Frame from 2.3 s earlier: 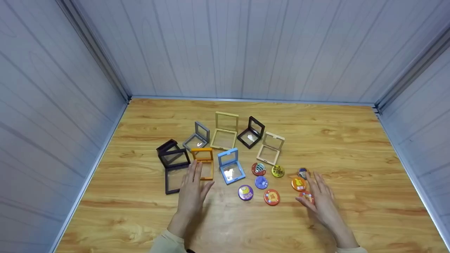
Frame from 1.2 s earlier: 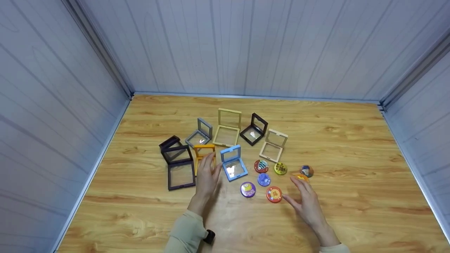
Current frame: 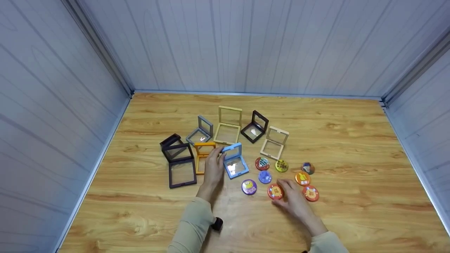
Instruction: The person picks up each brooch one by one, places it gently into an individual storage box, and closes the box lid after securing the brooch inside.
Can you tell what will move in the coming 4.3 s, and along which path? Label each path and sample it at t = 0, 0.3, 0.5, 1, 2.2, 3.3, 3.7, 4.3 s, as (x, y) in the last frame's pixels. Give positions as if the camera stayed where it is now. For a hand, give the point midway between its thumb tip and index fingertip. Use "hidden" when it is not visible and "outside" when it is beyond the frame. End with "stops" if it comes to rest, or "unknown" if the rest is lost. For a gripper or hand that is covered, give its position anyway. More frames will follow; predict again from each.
red and orange round brooch: (275, 192) (275, 192) (275, 192) (275, 192) (267, 187) (249, 172) (243, 170) (238, 167)
right hand: (272, 189) (272, 189) (271, 189) (271, 189) (263, 185) (245, 171) (241, 168) (235, 165)

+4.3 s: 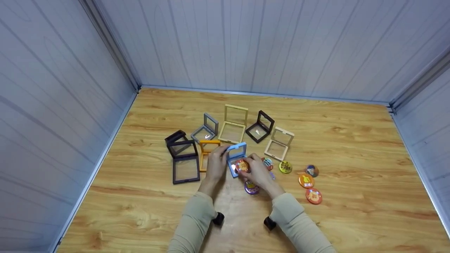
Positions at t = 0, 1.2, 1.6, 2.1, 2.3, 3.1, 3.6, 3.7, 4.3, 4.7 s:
left hand: (228, 147) (228, 147) (227, 147) (227, 147) (227, 147) (228, 148) (228, 149) (228, 150) (230, 155) (232, 159)

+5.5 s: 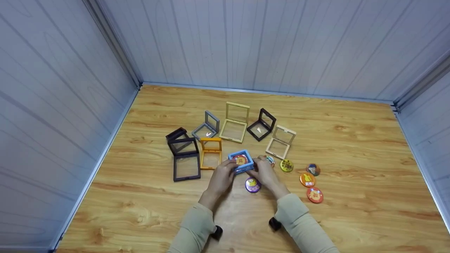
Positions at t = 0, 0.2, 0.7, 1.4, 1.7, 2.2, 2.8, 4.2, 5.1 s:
left hand: (235, 167) (235, 167) (234, 166) (234, 165) (233, 165) (233, 163) (231, 162) (205, 136) (206, 137)
right hand: (246, 167) (246, 166) (246, 166) (246, 166) (245, 165) (249, 166) (254, 171) (267, 176) (266, 174)

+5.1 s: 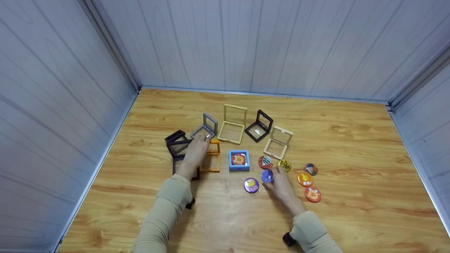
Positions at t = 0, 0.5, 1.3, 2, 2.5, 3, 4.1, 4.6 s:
orange storage box: (210, 156) (211, 158) (214, 165) (219, 174) (223, 179) (227, 183) stops
blue round brooch: (268, 176) (267, 177) (264, 177) (251, 180) (247, 181) (242, 182) (234, 187) (233, 188)
left hand: (205, 139) (204, 143) (206, 149) (209, 157) (213, 164) (217, 170) (219, 174) (219, 174)
right hand: (264, 175) (263, 175) (260, 176) (247, 179) (242, 179) (237, 181) (230, 186) (228, 187)

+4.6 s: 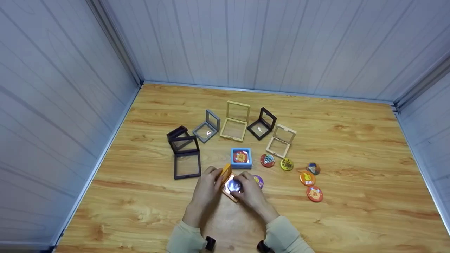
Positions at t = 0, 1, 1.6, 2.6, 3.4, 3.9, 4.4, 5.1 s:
left hand: (221, 172) (220, 172) (220, 172) (220, 172) (222, 173) (228, 177) (236, 184) (238, 188)
right hand: (230, 184) (230, 184) (237, 181) (239, 185) stops

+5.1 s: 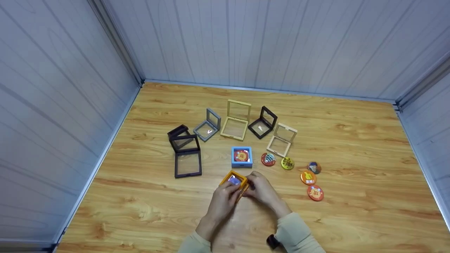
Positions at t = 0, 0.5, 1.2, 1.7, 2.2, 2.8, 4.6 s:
orange storage box: (234, 184) (234, 184) (234, 185) (232, 183) (227, 178) (224, 177) (214, 153)
blue round brooch: (234, 183) (234, 184) (234, 184) (232, 181) (227, 177) (224, 175) (214, 152)
left hand: (239, 187) (239, 193) (239, 192) (234, 188) (228, 183) (220, 182) (210, 159)
right hand: (240, 187) (240, 186) (240, 185) (246, 184) (264, 180) (286, 182) (310, 189)

